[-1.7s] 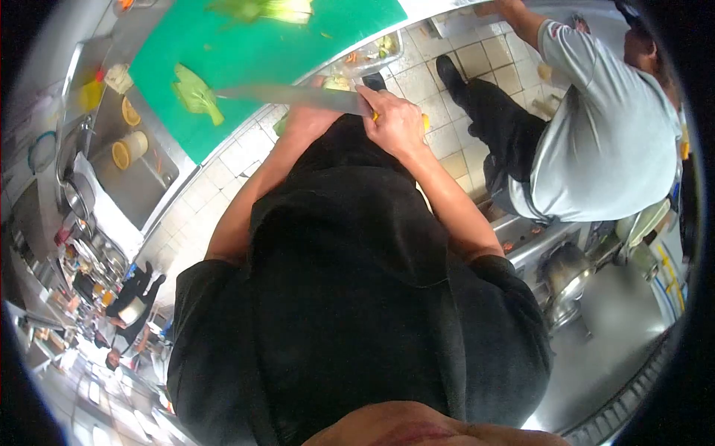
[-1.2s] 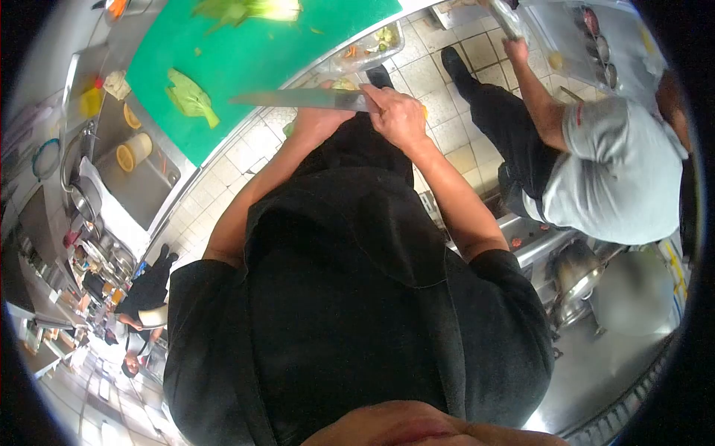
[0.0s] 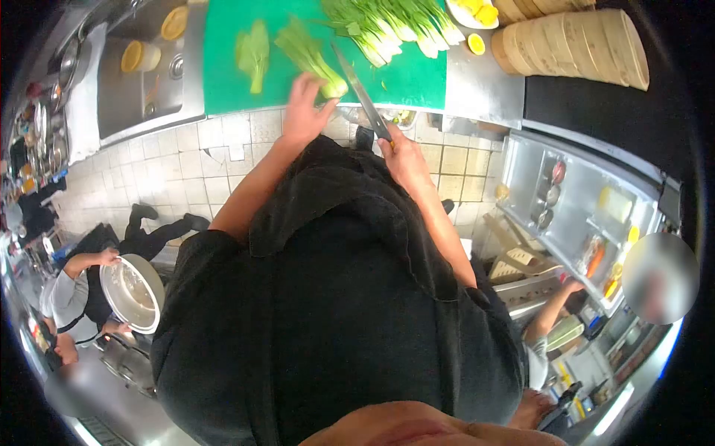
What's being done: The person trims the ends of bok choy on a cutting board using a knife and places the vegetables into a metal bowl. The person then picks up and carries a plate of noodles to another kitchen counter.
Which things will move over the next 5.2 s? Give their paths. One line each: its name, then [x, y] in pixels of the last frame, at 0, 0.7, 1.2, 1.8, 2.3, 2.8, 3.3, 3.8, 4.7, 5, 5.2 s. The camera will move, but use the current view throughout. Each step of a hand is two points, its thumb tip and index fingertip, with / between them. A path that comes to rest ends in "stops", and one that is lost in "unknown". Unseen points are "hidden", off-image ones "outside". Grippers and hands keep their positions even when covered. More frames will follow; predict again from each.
chef's knife with yellow handle: [365, 100] [352, 96] [339, 84] [339, 87] [329, 93] [368, 72] [372, 79] [368, 78] [361, 81] stops
bunch of bok choy: [311, 58] [306, 52] [306, 53] [301, 58] [293, 62] [312, 43] [325, 38] [322, 38] [318, 42] stops
left hand: [336, 103]/[324, 81] [332, 90]/[323, 77] [330, 91]/[321, 77] [315, 101]/[308, 86] [317, 102]/[311, 90] [341, 80]/[345, 65] [340, 76]/[345, 63] [339, 75]/[344, 62] [333, 81]/[333, 68] stops
right hand: [382, 141]/[387, 123] [375, 143]/[371, 109] [360, 120]/[348, 91] [367, 136]/[361, 101] [354, 128]/[341, 100] [390, 113]/[384, 81] [403, 121]/[387, 89] [405, 119]/[385, 88] [389, 116]/[376, 86] stops

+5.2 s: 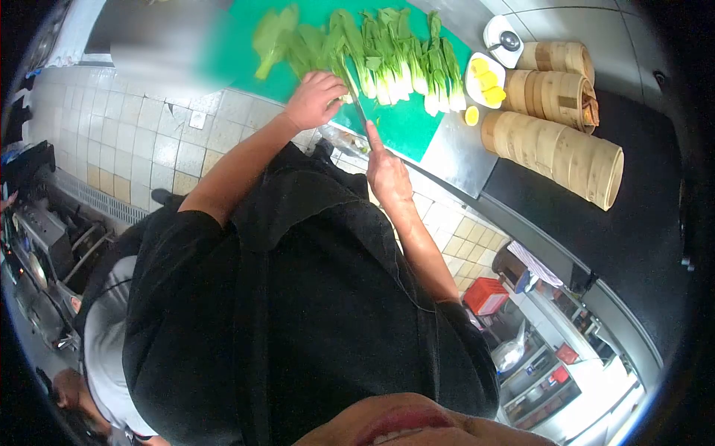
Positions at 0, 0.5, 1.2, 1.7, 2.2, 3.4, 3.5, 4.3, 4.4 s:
chef's knife with yellow handle: [360, 109] [361, 103] [336, 23] outside stops
bunch of bok choy: [341, 60] [339, 62] [324, 62] [347, 66] [367, 64] [370, 70] [370, 78] [293, 96] [275, 103]
left hand: [339, 103]/[345, 92] [338, 107]/[342, 95] [268, 79]/[256, 64] [287, 103]/[276, 81] [295, 93]/[287, 75] [374, 92]/[365, 82] [380, 90]/[375, 86] [297, 89]/[298, 85] [277, 98]/[279, 94]
right hand: [375, 158]/[375, 125] [371, 130]/[376, 100] [333, 43]/[334, 20] [350, 14]/outside [444, 100]/[465, 79] [375, 76]/[378, 76] [378, 83]/[378, 84] [364, 62]/[373, 53] [368, 49]/[379, 45]

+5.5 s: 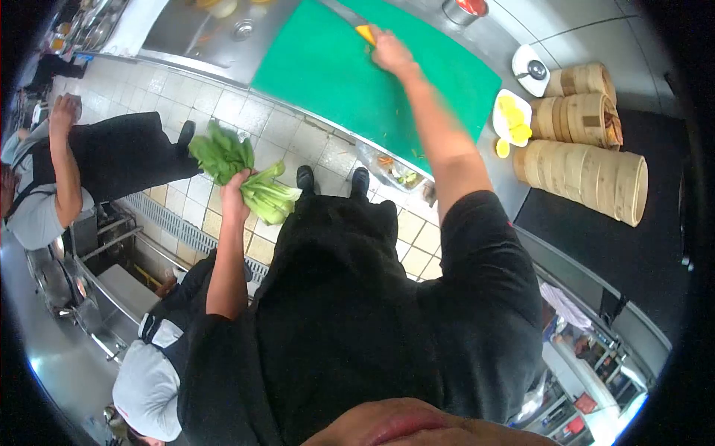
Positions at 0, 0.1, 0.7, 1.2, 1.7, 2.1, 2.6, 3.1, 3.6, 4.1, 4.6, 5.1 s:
chef's knife with yellow handle: [357, 23] [376, 32] [480, 118] [457, 142] [438, 99] [438, 99] [438, 99] [438, 99] [438, 99] [438, 99] hidden hidden
bunch of bok choy: [241, 174] [236, 190] [230, 190] [225, 200] [195, 258] [146, 311] [114, 267] [86, 225] [66, 154] [52, 143] [46, 117] [37, 135]
left hand: [246, 171]/[248, 167] [239, 187]/[242, 184] [230, 186]/[232, 181] [224, 198]/[227, 192] [196, 259]/[195, 249] [144, 312]/[138, 301] [112, 268]/[111, 263] [86, 225]/[85, 219] [67, 152]/[68, 145] [52, 140]/[52, 139] [45, 115]/[46, 115] [36, 134]/[37, 134]
right hand: [375, 47]/[373, 29] [398, 54]/[390, 34] [487, 151]/[489, 131] [474, 175]/[471, 154] [394, 144]/[394, 129] [203, 258]/[197, 254] [179, 253]/[175, 246] [162, 214]/[164, 206] [123, 164]/[128, 160] [85, 105]/[88, 105] [85, 83]/[88, 84] [50, 85]/[52, 86]

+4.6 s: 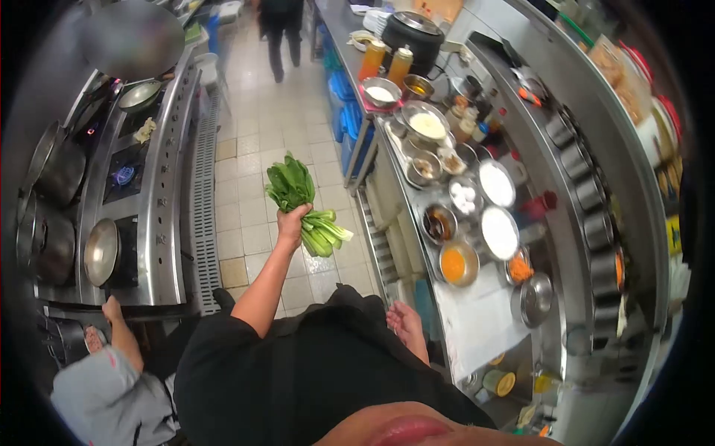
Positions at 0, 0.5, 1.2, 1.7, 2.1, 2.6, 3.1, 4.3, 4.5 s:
bunch of bok choy: [303, 207] [237, 140] [229, 66] [211, 42] [214, 20] [219, 12] [216, 1] outside outside
small pale bok choy stem scrap: hidden hidden hidden hidden hidden hidden [229, 2] outside outside
left hand: [307, 205]/[305, 200] [239, 138]/[238, 137] [231, 63]/[231, 64] [211, 39]/[209, 41] [216, 18]/[215, 19] [219, 10]/[218, 11] [219, 0]/[216, 1] outside outside
right hand: [398, 303]/[394, 303] [334, 129]/[331, 132] [314, 92]/[313, 95] [272, 41]/[270, 44] [242, 14]/[237, 21] [235, 5]/[233, 9] [229, 2]/[228, 4] outside outside

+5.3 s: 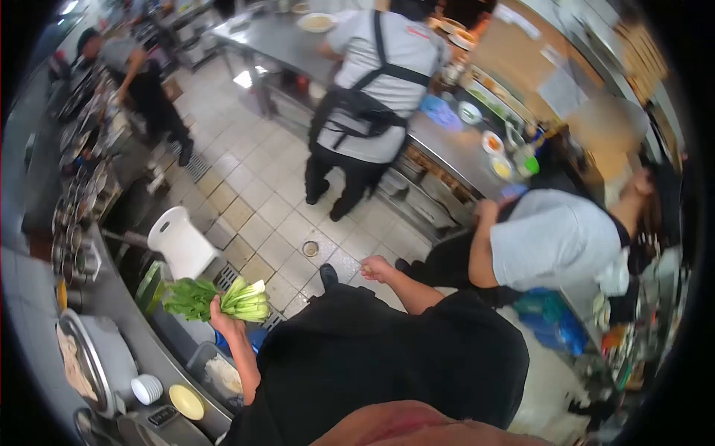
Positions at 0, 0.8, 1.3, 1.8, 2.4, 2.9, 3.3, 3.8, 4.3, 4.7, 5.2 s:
bunch of bok choy: [217, 300] [168, 236] [153, 212] [152, 181] [155, 132] [158, 102] [168, 89] [178, 59] [201, 47] [204, 62] [200, 93]
left hand: [217, 297]/[217, 292] [171, 233]/[170, 231] [152, 210]/[153, 209] [152, 178]/[150, 180] [154, 129]/[154, 130] [159, 101]/[159, 101] [169, 88]/[169, 88] [179, 57]/[177, 59] [203, 48]/[201, 47] [205, 62]/[205, 62] [200, 92]/[199, 94]
right hand: [360, 262]/[360, 263] [337, 240]/[338, 237] [287, 218]/[292, 220] [274, 183]/[276, 186] [266, 159]/[268, 160] [248, 127]/[249, 130] [250, 115]/[251, 118] [237, 35]/[237, 39] [257, 37]/[258, 39] [256, 37]/[257, 40] [269, 45]/[271, 44]

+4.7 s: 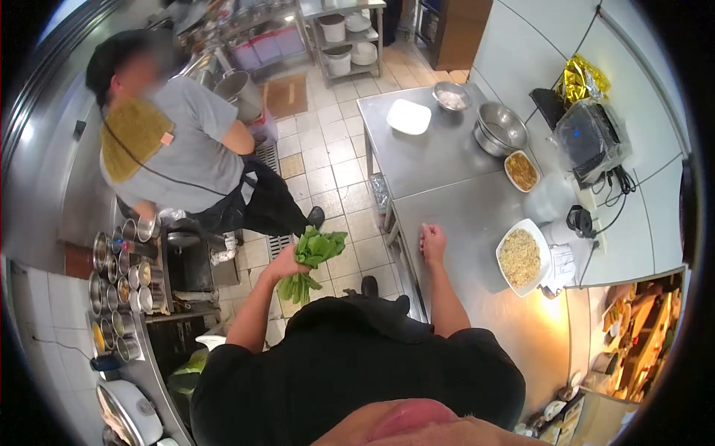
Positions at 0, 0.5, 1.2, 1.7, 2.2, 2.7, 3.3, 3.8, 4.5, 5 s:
bunch of bok choy: [309, 261] [286, 318] [281, 324] [278, 324] [294, 314] [323, 322] [328, 314] [344, 310] [340, 309] [338, 304]
left hand: [308, 271]/[311, 256] [286, 323]/[286, 312] [282, 329]/[281, 321] [279, 330]/[279, 322] [290, 333]/[290, 329] [309, 330]/[312, 327] [393, 220]/[394, 215] [370, 178]/[371, 171] [376, 224]/[382, 213] [369, 166]/[367, 160]
right hand: [424, 225]/[423, 231] [432, 284]/[436, 281] [432, 286]/[433, 286] [432, 286]/[433, 285] [434, 288]/[436, 285] [443, 319]/[449, 319] [440, 317]/[447, 318] [440, 320]/[447, 320] [455, 345]/[460, 340] [461, 345]/[461, 342]

